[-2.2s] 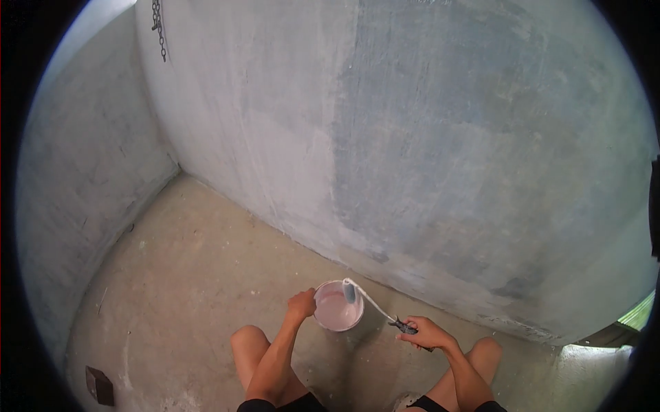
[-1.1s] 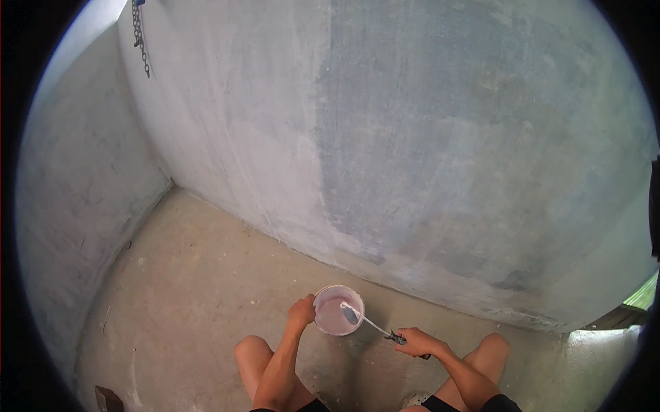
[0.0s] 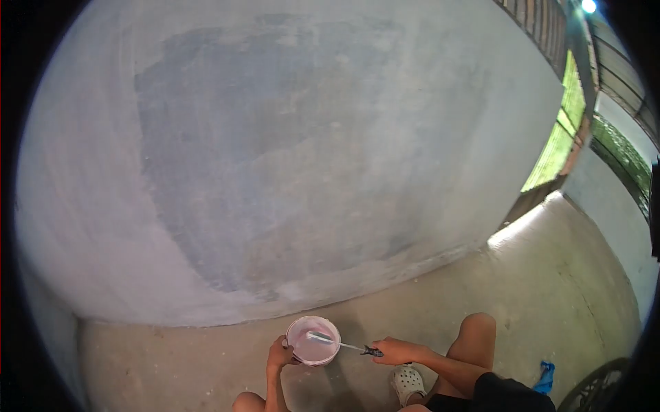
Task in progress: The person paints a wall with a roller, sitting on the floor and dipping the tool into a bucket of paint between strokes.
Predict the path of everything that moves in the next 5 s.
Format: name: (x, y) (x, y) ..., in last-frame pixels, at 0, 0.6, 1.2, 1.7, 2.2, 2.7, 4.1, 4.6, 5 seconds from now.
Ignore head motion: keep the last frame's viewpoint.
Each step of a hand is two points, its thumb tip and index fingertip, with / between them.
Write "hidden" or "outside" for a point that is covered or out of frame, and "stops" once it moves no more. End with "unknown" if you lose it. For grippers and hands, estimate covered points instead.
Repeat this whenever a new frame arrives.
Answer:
paint roller with blue-grey sleeve: (345, 345) (396, 346) (447, 314) (478, 276) (521, 163) (521, 100) (513, 131) (495, 149) (497, 142)
small pinkish-white paint bucket: (313, 341) (362, 337) (405, 323) (425, 315) (447, 308) stops
left hand: (292, 348)/(289, 337) (337, 341)/(335, 331) (390, 342)/(375, 337) (416, 334)/(400, 332) (436, 328)/(431, 317) (429, 288)/(425, 278) (423, 299)/(418, 297) stops
right hand: (371, 360)/(376, 354) (418, 359)/(423, 355) (470, 330)/(468, 329) (497, 304)/(496, 307) (536, 203)/(531, 200) (533, 138)/(523, 132) (524, 165)/(511, 168) (508, 183)/(496, 191) (510, 177)/(498, 186)

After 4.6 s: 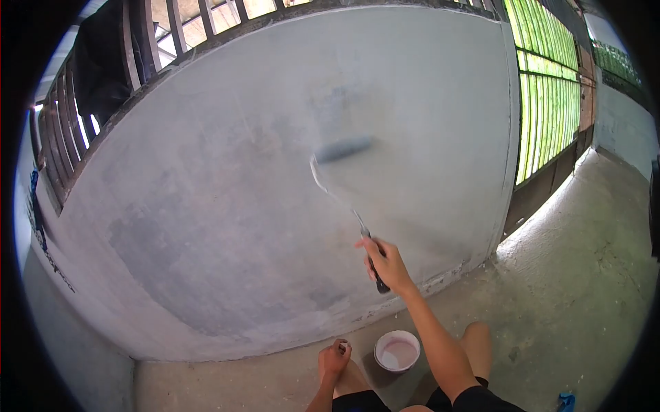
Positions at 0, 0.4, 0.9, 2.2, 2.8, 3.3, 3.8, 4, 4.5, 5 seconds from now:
paint roller with blue-grey sleeve: (341, 202) (339, 194) (328, 202) (355, 264) (350, 247) (366, 295) (352, 212) (355, 212) (373, 281) (367, 215)
right hand: (368, 240)/(359, 251) (367, 233)/(360, 245) (350, 238)/(344, 253) (375, 291)/(371, 303) (370, 273)/(369, 287) (382, 318)/(383, 332) (375, 244)/(376, 267) (380, 242)/(382, 264) (390, 303)/(389, 321) (390, 246)/(392, 269)

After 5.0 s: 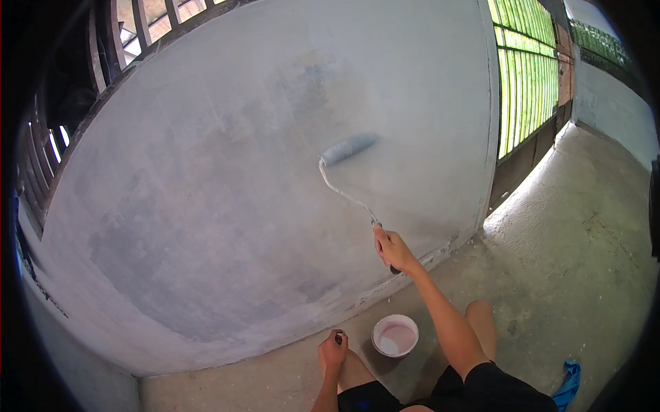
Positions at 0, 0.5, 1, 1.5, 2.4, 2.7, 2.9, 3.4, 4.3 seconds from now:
paint roller with blue-grey sleeve: (350, 198) (376, 286) (367, 253) (376, 280) (363, 285) (362, 284) (375, 301) (370, 283) (391, 293)
right hand: (377, 229)/(382, 253) (394, 305)/(398, 322) (388, 276)/(393, 296) (394, 300)/(401, 316) (381, 305)/(389, 322) (382, 304)/(388, 319) (391, 315)/(396, 333) (393, 302)/(400, 320) (407, 304)/(413, 321)

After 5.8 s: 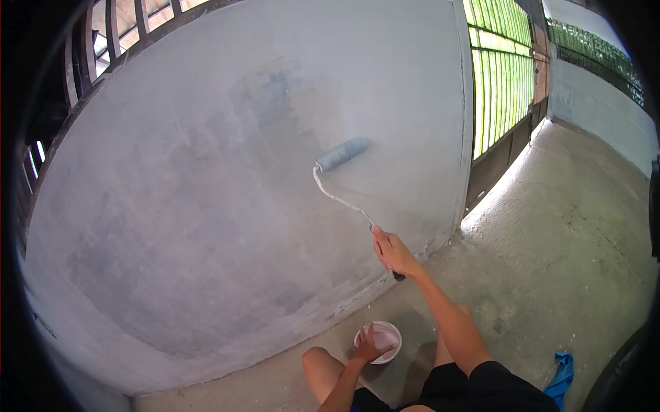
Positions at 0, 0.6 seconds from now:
paint roller with blue-grey sleeve: (346, 203) (348, 185)
right hand: (379, 231)/(383, 257) (379, 215)/(384, 246)

